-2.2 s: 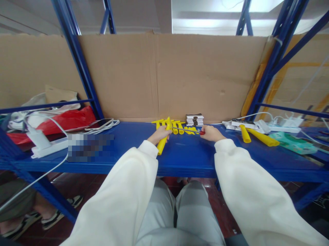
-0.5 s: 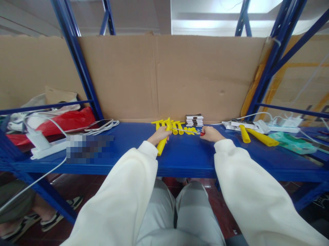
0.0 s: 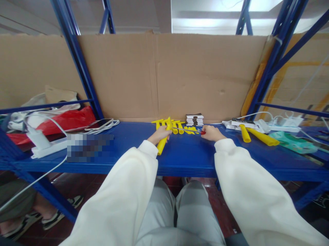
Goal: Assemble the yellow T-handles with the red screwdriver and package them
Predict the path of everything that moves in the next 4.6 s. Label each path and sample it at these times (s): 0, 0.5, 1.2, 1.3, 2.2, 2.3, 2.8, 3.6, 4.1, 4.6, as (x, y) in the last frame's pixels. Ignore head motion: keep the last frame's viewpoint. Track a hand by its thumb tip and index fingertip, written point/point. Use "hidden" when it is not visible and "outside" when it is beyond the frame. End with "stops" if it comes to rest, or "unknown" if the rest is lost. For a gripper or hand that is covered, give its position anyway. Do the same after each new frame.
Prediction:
red screwdriver: (203, 133) (202, 133) (201, 135) (200, 136) (199, 138) stops
left hand: (171, 133)/(173, 133) (170, 132)/(172, 131) (169, 132)/(172, 130) (169, 131)/(171, 129) (169, 131)/(172, 129) (169, 131)/(172, 129) (168, 129)/(171, 127) (168, 129)/(171, 127) (166, 127)/(168, 124) (164, 125)/(164, 122)
right hand: (202, 135)/(201, 134) (203, 135)/(202, 134) (203, 138)/(201, 137) (202, 139)/(201, 138) (200, 141)/(196, 140) (199, 142)/(195, 139) (178, 137)/(176, 135) (171, 135)/(169, 136) (169, 138)/(168, 139) (175, 136)/(175, 136)

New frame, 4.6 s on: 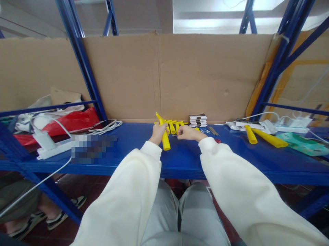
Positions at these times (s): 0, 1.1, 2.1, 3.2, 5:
yellow T-handle: (164, 133) (167, 137) (167, 136) (167, 137) (196, 133)
left hand: (167, 126)/(167, 123) (173, 130)/(175, 127) (172, 130)/(174, 128) (172, 130)/(174, 128) (202, 127)/(203, 126)
right hand: (179, 137)/(178, 137) (211, 131)/(211, 132) (211, 133)/(208, 134) (212, 134)/(208, 134) unknown

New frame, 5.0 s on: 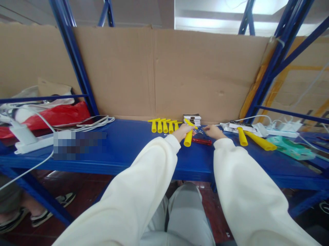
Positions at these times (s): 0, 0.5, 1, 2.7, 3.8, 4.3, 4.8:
yellow T-handle: (189, 133) (163, 132) (160, 135) stops
left hand: (195, 128)/(196, 127) (171, 125)/(171, 119) (164, 129)/(164, 119) stops

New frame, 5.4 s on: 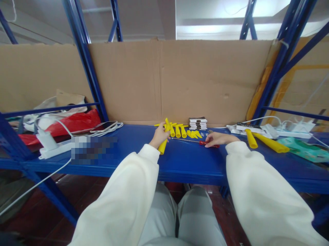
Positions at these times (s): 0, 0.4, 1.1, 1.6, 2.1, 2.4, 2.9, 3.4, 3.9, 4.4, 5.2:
red screwdriver: (202, 143) (203, 141) (202, 133) (202, 132) (201, 132) (201, 132) (202, 131) (202, 131) (203, 134) stops
right hand: (203, 147)/(206, 145) (205, 145)/(206, 141) (201, 135)/(202, 136) (201, 134)/(203, 136) (201, 134)/(202, 135) (201, 134)/(202, 135) (202, 133)/(203, 134) (204, 133)/(203, 134) (203, 135)/(204, 134) (204, 137)/(204, 135) (205, 138)/(206, 138)

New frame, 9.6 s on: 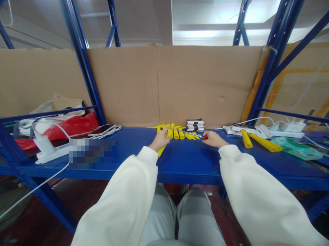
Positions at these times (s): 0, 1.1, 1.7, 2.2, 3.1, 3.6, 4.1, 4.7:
yellow T-handle: (165, 141) (172, 142) (184, 143) (184, 143) (183, 143) (193, 136) (199, 137) (179, 135)
red screwdriver: (203, 137) (196, 144) stops
left hand: (171, 137)/(170, 127) (176, 138)/(179, 127) (188, 139)/(193, 129) (188, 140)/(192, 129) (189, 140)/(191, 128) (200, 131)/(198, 125) (204, 131)/(209, 129) (181, 134)/(190, 127)
right hand: (204, 140)/(203, 139) (195, 145)/(194, 143) (192, 132)/(195, 134) (193, 133)/(196, 134) (210, 136)/(207, 138) (207, 128)/(207, 131) (208, 129)/(210, 128) (205, 138)/(206, 140)

